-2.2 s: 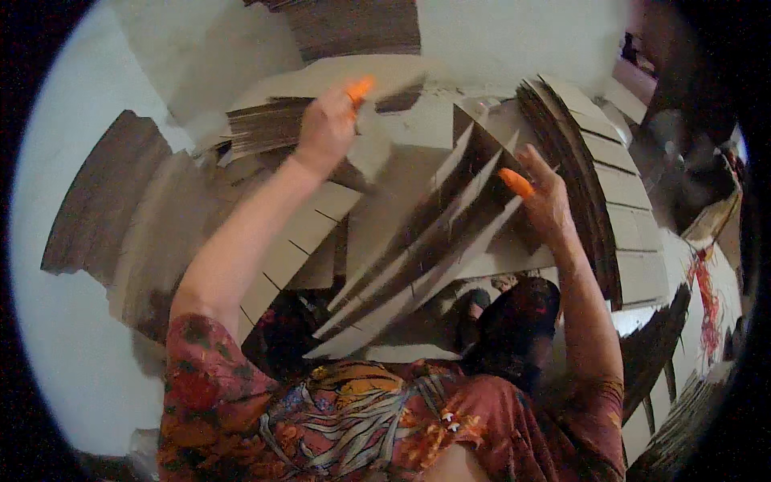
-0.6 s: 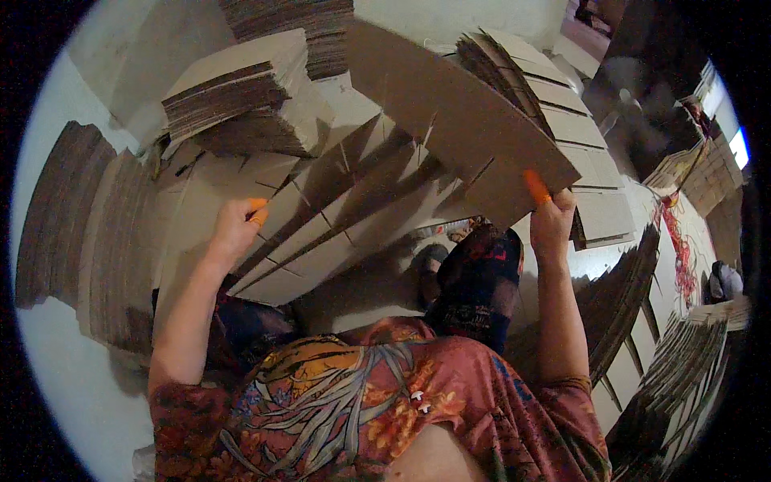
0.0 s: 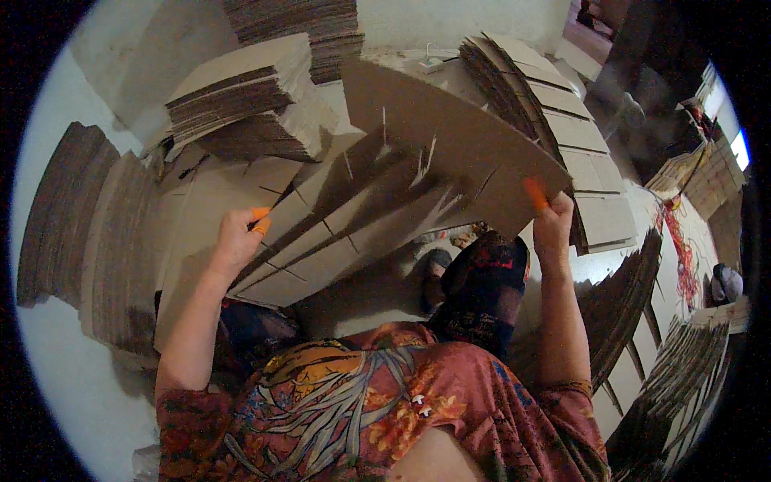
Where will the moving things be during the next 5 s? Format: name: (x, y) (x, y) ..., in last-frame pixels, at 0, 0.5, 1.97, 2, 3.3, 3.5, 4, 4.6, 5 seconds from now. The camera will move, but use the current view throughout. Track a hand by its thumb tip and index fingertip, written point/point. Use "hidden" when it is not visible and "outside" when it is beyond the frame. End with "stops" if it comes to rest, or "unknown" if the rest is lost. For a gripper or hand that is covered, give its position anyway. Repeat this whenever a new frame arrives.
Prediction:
slotted cardboard divider grid: (359, 199) (376, 205) (385, 206) (383, 203) (366, 175) stops
short slotted cardboard strip: (448, 139) (443, 149) (439, 166) (437, 166) (441, 144) stops
short slotted cardboard strip: hidden hidden hidden hidden (258, 69) (262, 69) (248, 68) (289, 61) (462, 146)
left hand: (266, 221)/(268, 211) (319, 203)/(318, 174) (357, 151)/(350, 149) (357, 152)/(351, 150) (242, 78)/(247, 73) (250, 81)/(256, 73) (241, 78)/(247, 71) (268, 114)/(280, 91) (347, 251)/(369, 223)
right hand: (529, 186)/(524, 179) (505, 201)/(504, 191) (508, 227)/(492, 185) (505, 227)/(489, 186) (481, 245)/(487, 235) (487, 243)/(491, 235) (482, 241)/(486, 234) (467, 220)/(472, 203) (524, 213)/(521, 201)

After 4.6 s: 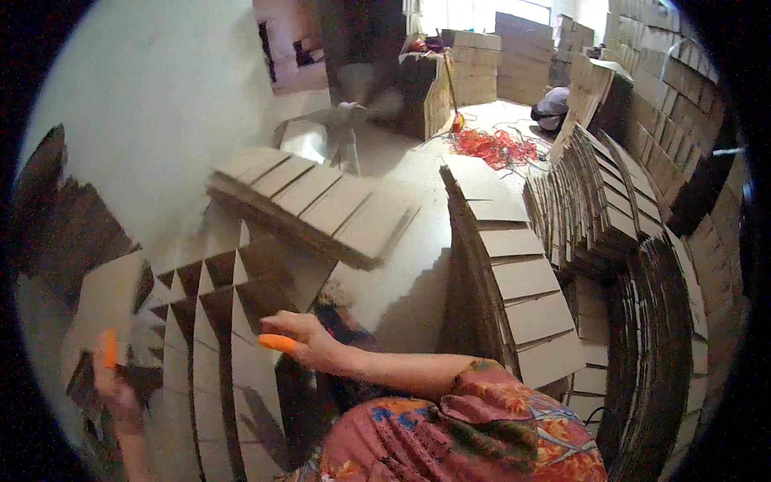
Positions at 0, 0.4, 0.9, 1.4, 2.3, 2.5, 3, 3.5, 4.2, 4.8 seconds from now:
slotted cardboard divider grid: (217, 349) (217, 349) (233, 373) (231, 358) (234, 354) (234, 358) (233, 349) (216, 356) (202, 344) (202, 344)
short slotted cardboard strip: (220, 304) (220, 304) (220, 304) (220, 304) (200, 318) (204, 316) (210, 312) (188, 325) (168, 323) (168, 323)
short slotted cardboard strip: (106, 313) (144, 398) (126, 404) (152, 388) (166, 397) (170, 388) (169, 381) (169, 374) (151, 367) (151, 367)
short slotted cardboard strip: hidden hidden hidden hidden hidden hidden hidden (76, 337) (81, 334) (158, 345)
left hand: (121, 366)/(114, 345) (221, 421)/(213, 397) outside/(227, 476) (247, 477)/(248, 478) (196, 423)/(182, 411) (203, 388)/(187, 376) (212, 368)/(200, 340) (128, 358)/(116, 347) (97, 334)/(95, 330) (213, 405)/(203, 386)
right hand: (268, 341)/(264, 326) (281, 310)/(275, 304) (258, 298)/(252, 287) (266, 307)/(261, 299) (262, 320)/(243, 283) (269, 324)/(236, 303) (278, 320)/(244, 306) (279, 323)/(250, 314) (264, 308)/(243, 289) (210, 316)/(209, 302)

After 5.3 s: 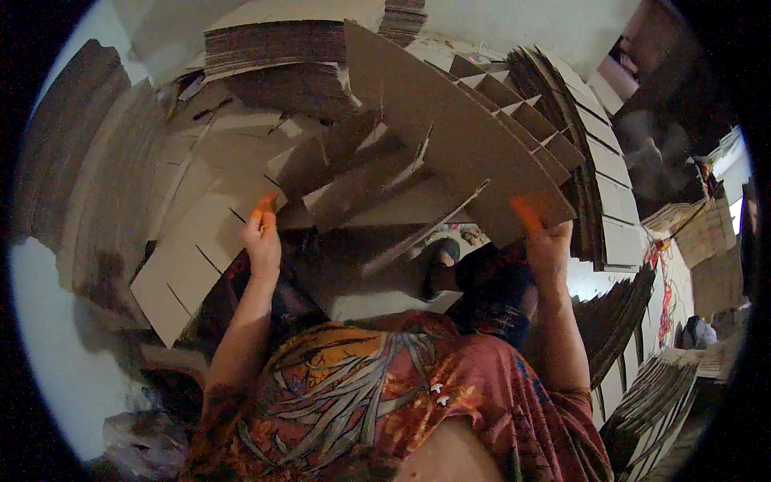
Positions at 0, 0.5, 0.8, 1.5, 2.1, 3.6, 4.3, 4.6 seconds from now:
slotted cardboard divider grid: (422, 151) (442, 145) (459, 147) (457, 144) (454, 144) (446, 126) stops
short slotted cardboard strip: (506, 102) (508, 108) (513, 111) (513, 109) (501, 100) (490, 98) stops
short slotted cardboard strip: (488, 108) (488, 122) (496, 124) (490, 122) (482, 115) (467, 111) stops
short slotted cardboard strip: (446, 139) (437, 146) (437, 152) (441, 159) (442, 163) (422, 131) stops
short slotted cardboard strip: (289, 12) (289, 12) (289, 12) (289, 12) (289, 12) (290, 12) (452, 92) (405, 141)
left hand: (268, 208)/(271, 197) (292, 223)/(289, 211) (368, 277)/(362, 253) (298, 198)/(281, 177) (301, 201)/(299, 198) (299, 23)/(304, 19) (381, 145)/(379, 106) (321, 85)/(310, 62)
right hand: (521, 207)/(521, 194) (501, 207)/(498, 199) (488, 232)/(492, 218) (502, 227)/(491, 184) (507, 230)/(494, 194) (468, 175)/(474, 148) (511, 180)/(525, 160) (481, 218)/(490, 192)

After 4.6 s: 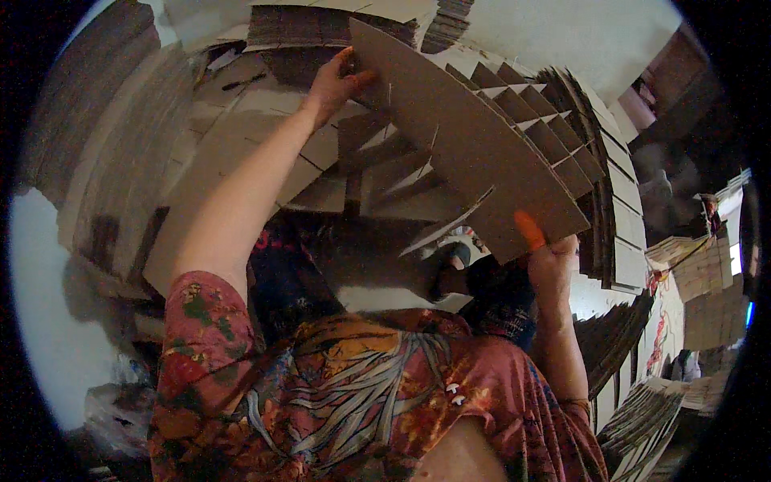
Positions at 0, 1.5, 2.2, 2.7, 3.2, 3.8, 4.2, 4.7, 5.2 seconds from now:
slotted cardboard divider grid: (500, 139) (495, 156) (493, 153) (503, 156) (497, 155) (484, 178) (510, 173) (553, 191) (640, 161)
short slotted cardboard strip: (512, 120) (501, 135) (509, 137) (513, 139) (507, 138) (507, 145) hidden hidden hidden
short slotted cardboard strip: (492, 120) (474, 161) (479, 166) (486, 168) (481, 169) (487, 171) hidden hidden hidden
short slotted cardboard strip: (458, 139) (442, 176) (441, 179) (451, 187) (447, 189) (430, 211) hidden hidden hidden
left hand: (375, 72)/(364, 48) (407, 185)/(418, 146) (363, 161)/(348, 139) (371, 149)/(394, 119) (366, 153)/(380, 107) (342, 153)/(365, 141) (464, 248)/(478, 228) (417, 277)/(418, 266) (415, 288)/(423, 276)
right hand: (518, 221)/(528, 199) (513, 248)/(513, 197) (508, 265)/(514, 218) (511, 276)/(518, 224) (515, 278)/(519, 225) (541, 235)/(578, 207) (486, 221)/(504, 191) (547, 238)/(562, 194) (622, 198)/(622, 167)

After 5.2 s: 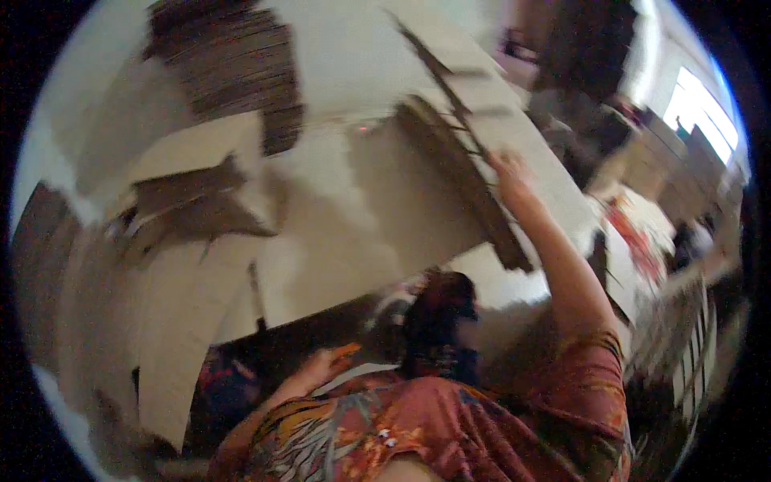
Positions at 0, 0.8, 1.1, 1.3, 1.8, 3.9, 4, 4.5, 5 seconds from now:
slotted cardboard divider grid: (500, 133) (490, 163) stops
short slotted cardboard strip: (199, 147) (231, 161) (333, 241) (347, 251) (299, 218) (274, 238) (275, 238) (276, 250) (279, 261)
long slotted cardboard strip: (187, 325) (187, 325) (187, 325) (186, 330) (245, 366) (280, 375) (282, 375) (295, 374) (299, 382)
long slotted cardboard strip: hidden hidden hidden hidden hidden (236, 360) (247, 360) (253, 370) (259, 355)
left hand: (350, 365)/(355, 351) (228, 195)/(236, 179) (319, 335)/(319, 307) (256, 296)/(237, 268) (271, 296)/(266, 285) (252, 283)/(257, 276) (260, 288)/(267, 280) (264, 310)/(264, 301) (271, 314)/(276, 296)
right hand: (503, 178)/(487, 150) (377, 291)/(374, 261) (399, 283)/(394, 274) (399, 306)/(396, 298) (368, 290)/(366, 274) (355, 297)/(320, 270) (356, 297)/(321, 271) (359, 296)/(324, 270) (358, 312)/(325, 290)

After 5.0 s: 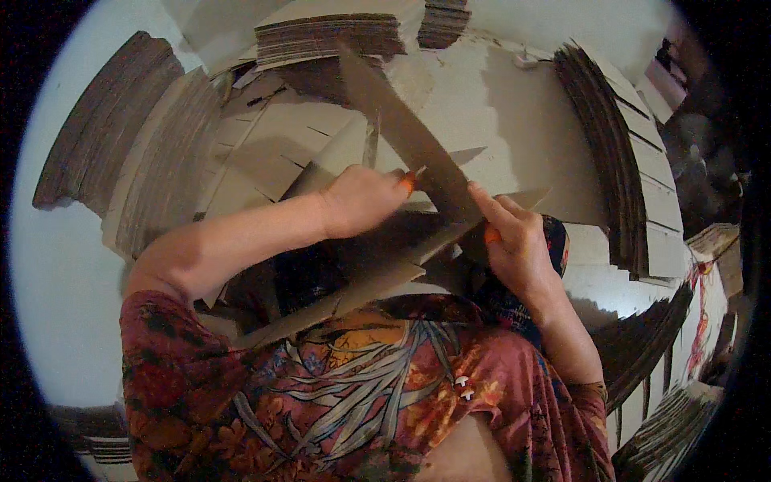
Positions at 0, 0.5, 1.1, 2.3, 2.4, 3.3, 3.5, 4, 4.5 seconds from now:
short slotted cardboard strip: (416, 145) (434, 138) (435, 137) (526, 117) (541, 112) (551, 156) (553, 169) hidden hidden
long slotted cardboard strip: (385, 277) (400, 266) (409, 264) (471, 221) (481, 218) (469, 210) (475, 214) (462, 210) (461, 214)
long slotted cardboard strip: (349, 235) (374, 238) (396, 236) (457, 185) (468, 182) (455, 182) (452, 177) (445, 177) (445, 180)
long slotted cardboard strip: (277, 157) (277, 157) (270, 178) (435, 149) (449, 146) (442, 149) (432, 153) (428, 145) (425, 146)
short slotted cardboard strip: (337, 7) (337, 7) (337, 7) (337, 7) (351, 5) (580, 69) (581, 87) (584, 120) (580, 119)
left hand: (390, 193)/(403, 176) (345, 147)/(340, 136) (311, 128)/(312, 125) (362, 27)/(366, 3) (365, 21)/(369, 13) (452, 153)/(454, 119) (394, 163)/(395, 156) (355, 166)/(363, 153) (356, 163)/(359, 152)
right hand: (491, 227)/(472, 187) (509, 203)/(489, 171) (498, 201)/(493, 172) (548, 119)/(546, 113) (558, 113)/(558, 100) (607, 167)/(618, 144) (620, 192)/(630, 163) (624, 200)/(629, 181) (623, 207)/(626, 190)

